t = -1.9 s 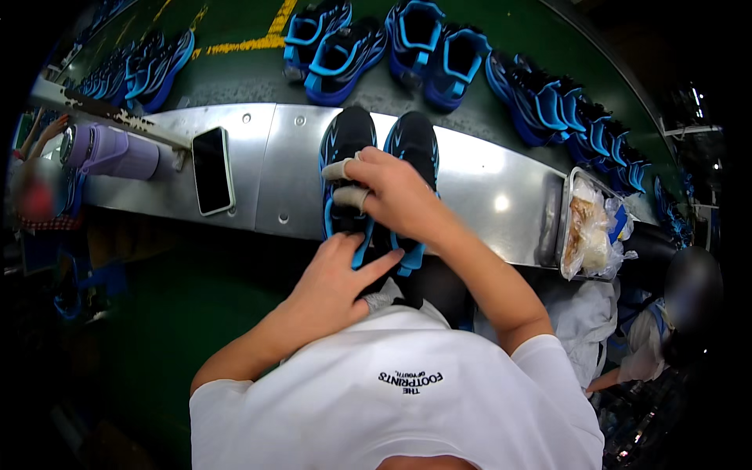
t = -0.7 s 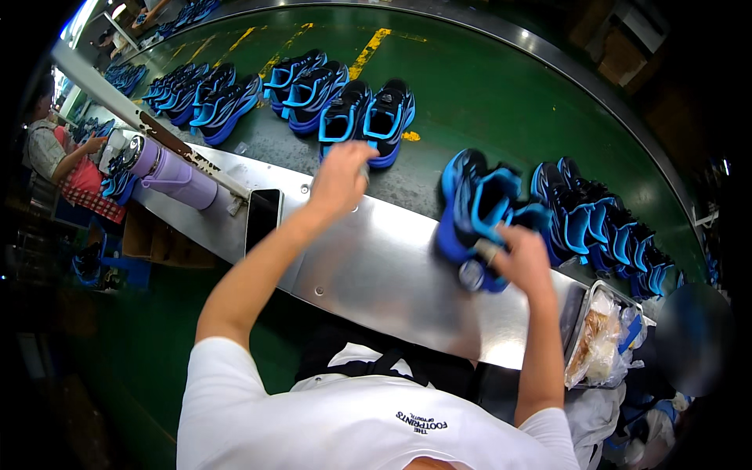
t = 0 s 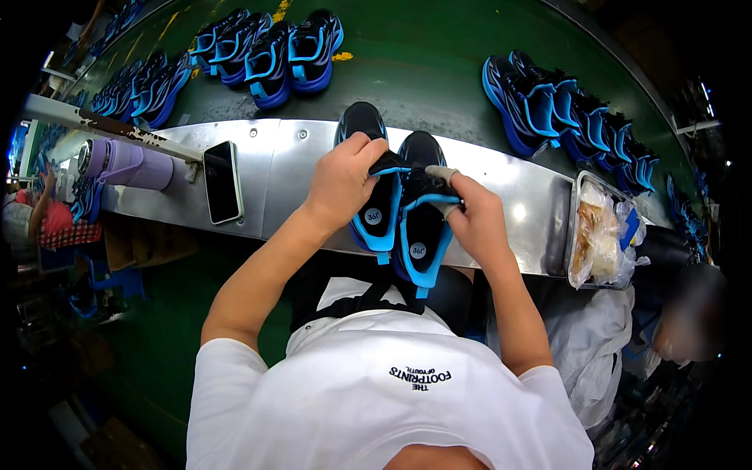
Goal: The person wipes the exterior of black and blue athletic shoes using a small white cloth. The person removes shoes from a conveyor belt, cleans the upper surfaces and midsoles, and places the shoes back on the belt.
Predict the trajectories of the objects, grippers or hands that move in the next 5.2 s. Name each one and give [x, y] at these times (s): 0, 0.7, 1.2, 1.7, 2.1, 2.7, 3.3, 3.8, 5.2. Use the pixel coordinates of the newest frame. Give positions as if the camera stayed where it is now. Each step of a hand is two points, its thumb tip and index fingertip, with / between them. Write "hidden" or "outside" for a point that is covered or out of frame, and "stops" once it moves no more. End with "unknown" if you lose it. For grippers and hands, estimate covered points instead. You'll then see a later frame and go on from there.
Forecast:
black and blue athletic shoe: [371, 182] [377, 184] [391, 190] [387, 195] [384, 195] [389, 192] [405, 198] [402, 200] [399, 203]
black and blue athletic shoe: [422, 211] [427, 214] [437, 227] [432, 235] [431, 235] [437, 238] [454, 242] [455, 244] [458, 250]
left hand: [367, 174]/[384, 148] [358, 198]/[390, 180] [390, 210]/[399, 206] [398, 200]/[406, 179] [407, 206]/[410, 188] [409, 198]/[424, 175] [419, 200]/[422, 171] [392, 208]/[419, 178] [445, 275]/[452, 272]
right hand: [441, 205]/[433, 174] [438, 228]/[428, 194] [434, 249]/[425, 223] [435, 250]/[427, 229] [451, 260]/[439, 238] [452, 260]/[446, 226] [457, 262]/[454, 220] [449, 255]/[450, 222] [448, 259]/[447, 227]

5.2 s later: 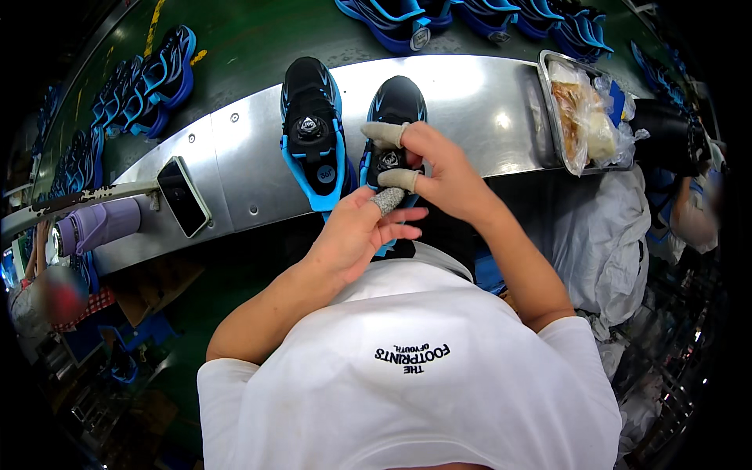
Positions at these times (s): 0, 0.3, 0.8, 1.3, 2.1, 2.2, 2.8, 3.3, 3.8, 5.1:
black and blue athletic shoe: [313, 135] [313, 135] [313, 135] [313, 135] [319, 134] [316, 132] [316, 135] [317, 135] [315, 136] [176, 73]
black and blue athletic shoe: [394, 159] [396, 159] [394, 160] [394, 157] [402, 171] [403, 172] [406, 172] [219, 49] stops
black and blue athletic shoe: [385, 18] [385, 18] [385, 18] [385, 18] [385, 18] [385, 18] [385, 18] [385, 18] [385, 18] [313, 59]
left hand: [392, 191]/[405, 186] [399, 194]/[412, 179] [398, 198]/[412, 178] [394, 199]/[405, 177] [315, 144]/[316, 106] [320, 148]/[321, 110] [327, 138]/[320, 104] [312, 192]/[312, 184] [340, 213]/[343, 191] [339, 92]/[333, 84]
right hand: [390, 173]/[373, 139] [392, 174]/[379, 129] [397, 181]/[374, 145] [386, 178]/[371, 142] [367, 99]/[358, 85] [364, 98]/[354, 85] [358, 108]/[346, 96] [312, 152]/[290, 128] [306, 149]/[290, 123] [405, 21]/[382, 3]

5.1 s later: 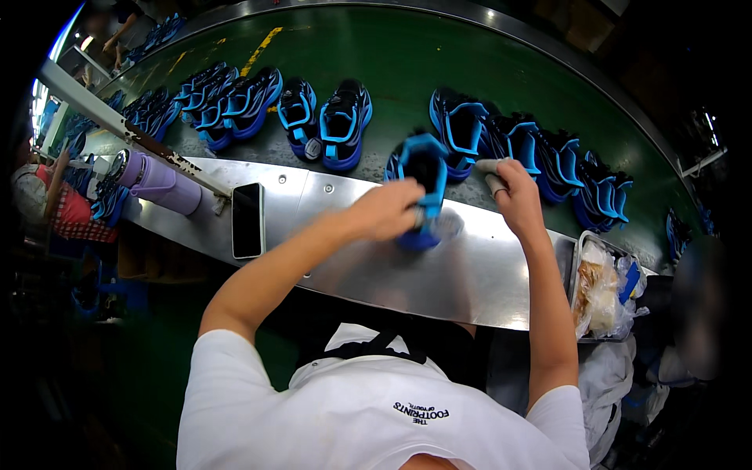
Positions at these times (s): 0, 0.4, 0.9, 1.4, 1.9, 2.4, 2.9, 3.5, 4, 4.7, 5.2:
black and blue athletic shoe: [417, 188] [407, 219] [398, 236] [411, 236] [420, 241] [427, 241] [434, 244] [441, 244] [450, 248] [463, 253] [468, 256]
black and blue athletic shoe: [458, 132] [456, 160] [450, 253] [458, 255] [467, 256] [473, 257] [481, 257] [487, 259] [496, 265] [499, 266] [502, 271]
left hand: [419, 218]/[416, 208] [394, 284]/[400, 270] [400, 252]/[411, 223] [412, 259]/[437, 240] [426, 268]/[439, 262] [425, 266]/[443, 241] [443, 275]/[460, 262] [458, 264]/[465, 252] [465, 255]/[473, 239] [458, 259]/[470, 243] [497, 298]/[503, 297]
right hand: [490, 181]/[481, 160] [473, 185]/[463, 166] [477, 274]/[485, 238] [452, 253]/[456, 229] [485, 281]/[464, 257] [488, 280]/[475, 253] [483, 293]/[476, 285] [491, 272]/[487, 253] [492, 279]/[492, 256] [499, 279]/[500, 245] [496, 290]/[492, 256]

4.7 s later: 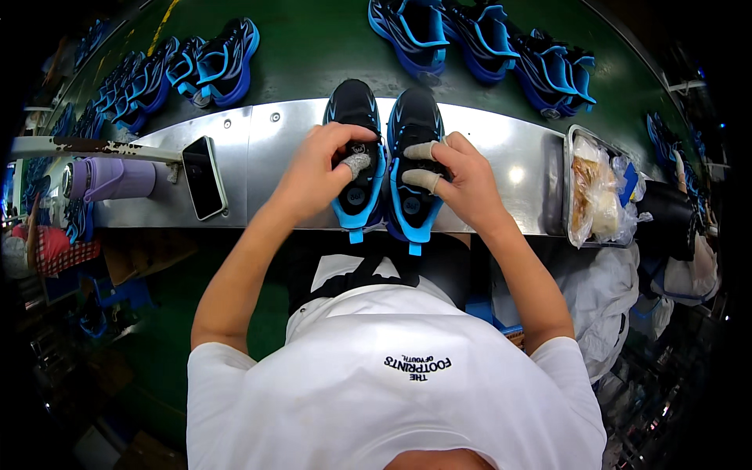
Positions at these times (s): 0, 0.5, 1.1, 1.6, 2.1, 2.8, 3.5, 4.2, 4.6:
left hand: [359, 164]/[370, 144] [421, 204]/[432, 202] [416, 205]/[428, 201] [414, 206]/[425, 198] [410, 205]/[422, 201] [408, 202]/[418, 203] [344, 165]/[354, 133] [350, 176]/[356, 139] [355, 179]/[361, 142]
right hand: [423, 181]/[414, 139] [417, 194]/[400, 153] [414, 193]/[400, 157] [414, 185]/[406, 153] [421, 192]/[400, 153] [407, 188]/[403, 161] [430, 159]/[423, 134] [423, 155]/[412, 132] [374, 113]/[366, 92]

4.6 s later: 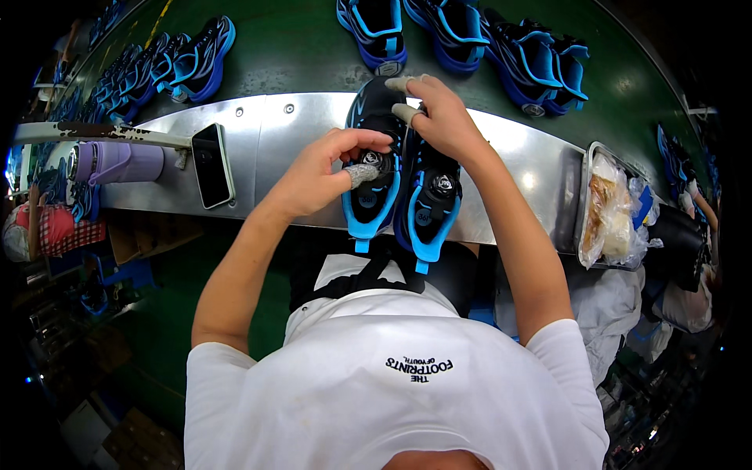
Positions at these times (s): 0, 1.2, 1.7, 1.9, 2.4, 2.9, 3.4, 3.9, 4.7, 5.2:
black and blue athletic shoe: [375, 161] [371, 153] [287, 141] [253, 61] [218, 51] stops
black and blue athletic shoe: [432, 186] [432, 186] [355, 135] [307, 54] [268, 36] stops
black and blue athletic shoe: [374, 31] [374, 31] [374, 31] [374, 31] [355, 22] [373, 146] [379, 147] [389, 152] [396, 152] [399, 152]
black and blue athletic shoe: [450, 33] [450, 33] [450, 33] [450, 33] [434, 32] [431, 166] [434, 174] [439, 177] [445, 181] [451, 182]
left hand: [376, 180]/[384, 140] [383, 261]/[398, 220] [338, 161]/[328, 136] [301, 73]/[287, 58] [367, 56]/[360, 40] [392, 232]/[381, 210] [397, 165]/[422, 140] [404, 175]/[417, 170] [415, 175]/[427, 165] [414, 172]/[434, 151]
right hand: [401, 108]/[393, 85] [421, 76]/[418, 63] [475, 69]/[471, 58] [475, 62]/[472, 45] [447, 65]/[451, 55] [478, 249]/[470, 217] [460, 179]/[450, 138] [464, 190]/[446, 149] [468, 200]/[446, 186] [478, 199]/[453, 177]

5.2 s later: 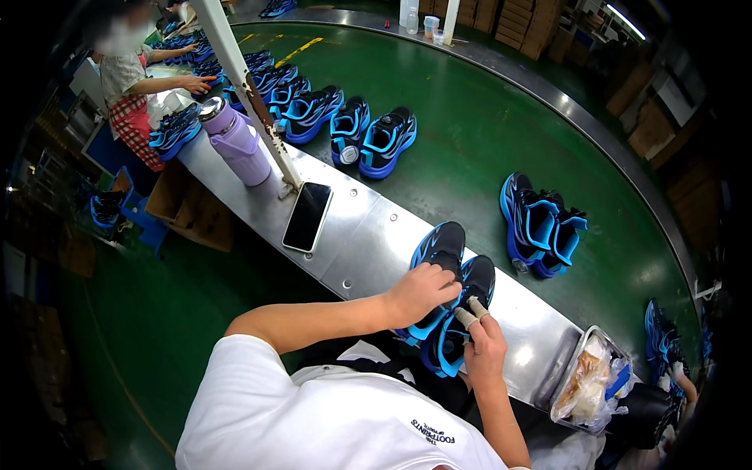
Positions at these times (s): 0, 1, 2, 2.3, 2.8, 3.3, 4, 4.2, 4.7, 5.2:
black and blue athletic shoe: [430, 280] [436, 282] [443, 282] [443, 284] [453, 288] stops
black and blue athletic shoe: [461, 315] [466, 319] [476, 320] [479, 322] [485, 322] [479, 323] stops
left hand: [435, 298]/[458, 289] [451, 297]/[461, 290] [451, 294]/[468, 277] [453, 300]/[468, 282] [460, 302]/[473, 291] [470, 350]/[478, 351] [464, 349]/[474, 348] stops
right hand: [474, 337]/[463, 312] [475, 332]/[478, 316] [472, 341]/[476, 317] [477, 341]/[476, 316] [479, 332]/[484, 307] [473, 335]/[478, 305] stops

